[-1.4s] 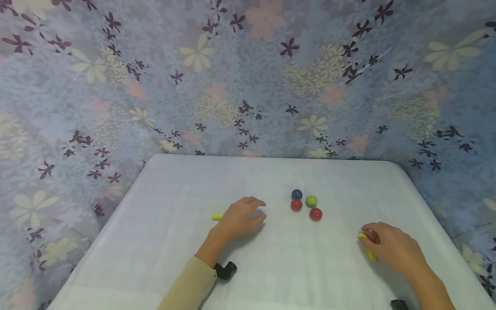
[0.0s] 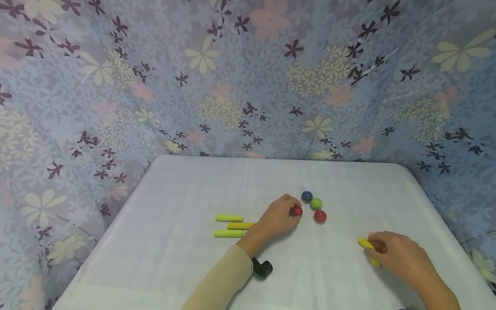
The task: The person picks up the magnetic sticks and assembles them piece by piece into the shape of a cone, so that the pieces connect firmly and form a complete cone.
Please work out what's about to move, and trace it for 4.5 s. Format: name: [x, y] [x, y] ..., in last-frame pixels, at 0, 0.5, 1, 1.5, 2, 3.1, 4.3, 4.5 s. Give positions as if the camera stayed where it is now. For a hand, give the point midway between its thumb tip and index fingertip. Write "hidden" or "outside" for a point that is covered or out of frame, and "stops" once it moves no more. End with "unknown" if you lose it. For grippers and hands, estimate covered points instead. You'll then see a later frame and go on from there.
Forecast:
red magnetic ball: [296, 211] [290, 216] [286, 235] stops
yellow curved magnetic stick: [370, 249] [370, 249] [365, 248] [354, 245] [335, 243] [311, 239] [304, 241] [303, 240]
left hand: [305, 211] [299, 218] [295, 234] stops
right hand: [369, 246] [367, 248] [366, 249] [356, 246] [337, 243] [315, 239] [308, 240] [308, 239]

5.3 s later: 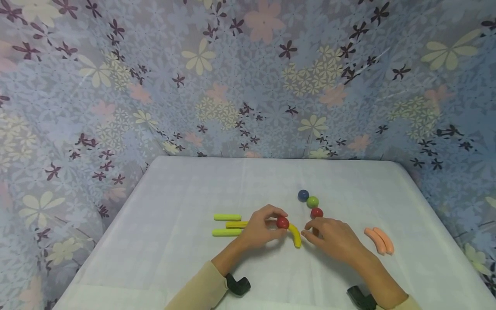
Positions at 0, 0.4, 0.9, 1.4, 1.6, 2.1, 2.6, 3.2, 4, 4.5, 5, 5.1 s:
yellow curved magnetic stick: [296, 234] [291, 232] [283, 236] [274, 242] [273, 243] [270, 243] [272, 247] stops
peach curved magnetic stick: [377, 240] [377, 240] [377, 240] [377, 240] [377, 240] [377, 240] [377, 240] [377, 240] [370, 234] [368, 235] [365, 233] [363, 233]
left hand: [292, 223] [289, 215] [287, 213] [293, 221] [294, 223] [292, 225] stops
right hand: [309, 232] [310, 232] [312, 231] [319, 233] [323, 233] [335, 233] [351, 233] [371, 232] [377, 239] [370, 237] [367, 232] [365, 233]

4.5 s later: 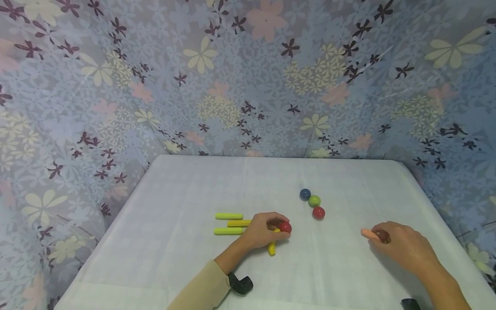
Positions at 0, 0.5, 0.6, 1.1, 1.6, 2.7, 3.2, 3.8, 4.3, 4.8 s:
yellow curved magnetic stick: [272, 245] [272, 246] [272, 246] [272, 246] [271, 246] [272, 246] [276, 248] [279, 249] stops
peach curved magnetic stick: [371, 234] [368, 233] [365, 233] [354, 232] [345, 231] [326, 230] [315, 227] [306, 227] [299, 227] [297, 226]
right hand: [372, 237] [369, 232] [367, 232] [355, 231] [346, 231] [328, 230] [317, 226] [307, 227] stops

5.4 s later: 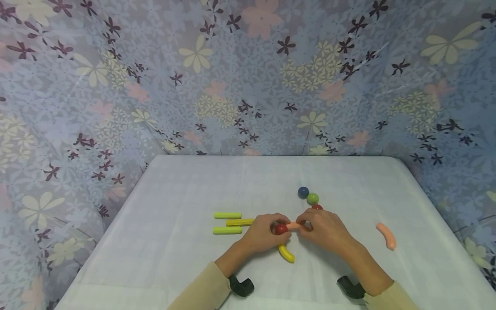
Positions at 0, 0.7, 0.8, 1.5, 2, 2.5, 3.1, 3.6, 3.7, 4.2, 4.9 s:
peach curved magnetic stick: [295, 226] [289, 227] [289, 226] [288, 220] stops
red magnetic ball: [317, 208] [317, 208] [317, 208] [317, 208] [316, 210] [312, 218] [306, 223] stops
left hand: [296, 229] [294, 226] [293, 225] [290, 222] [290, 222] [290, 221] [290, 221] [290, 221] [289, 221] [290, 219] [291, 246]
right hand: [303, 226] [297, 226] [299, 226] [328, 213] [323, 211] [316, 219] [309, 224] [308, 225] [308, 225] [308, 223] [310, 218]

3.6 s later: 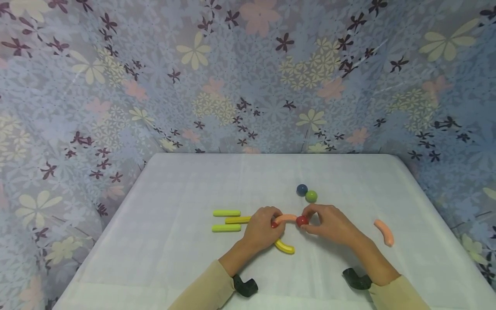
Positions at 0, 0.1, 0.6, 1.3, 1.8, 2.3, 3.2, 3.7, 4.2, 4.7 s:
yellow curved magnetic stick: [283, 247] [283, 246] [284, 246] [284, 244] [283, 242] [285, 238] stops
red magnetic ball: [302, 221] [302, 221] [302, 220] [302, 220] [302, 222] [302, 218] [300, 212] stops
green magnetic ball: [312, 196] [312, 196] [312, 196] [312, 196] [312, 196] [310, 196] [315, 204] [310, 213] [304, 229] [302, 234]
left hand: [289, 219] [288, 218] [289, 217] [290, 244] [289, 242] [289, 239] stops
right hand: [307, 222] [307, 222] [307, 221] [309, 215] [317, 202] [317, 196] [320, 202] [316, 212] [311, 228] [308, 233]

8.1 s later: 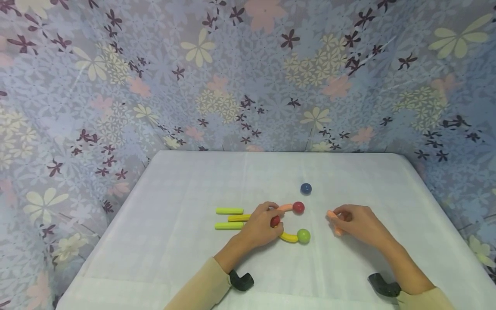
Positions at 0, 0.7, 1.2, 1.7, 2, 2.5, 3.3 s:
peach curved magnetic stick: [336, 221] [326, 220] [320, 220] [314, 219] stops
right hand: [335, 214] [327, 214] [320, 215] [315, 216] stops

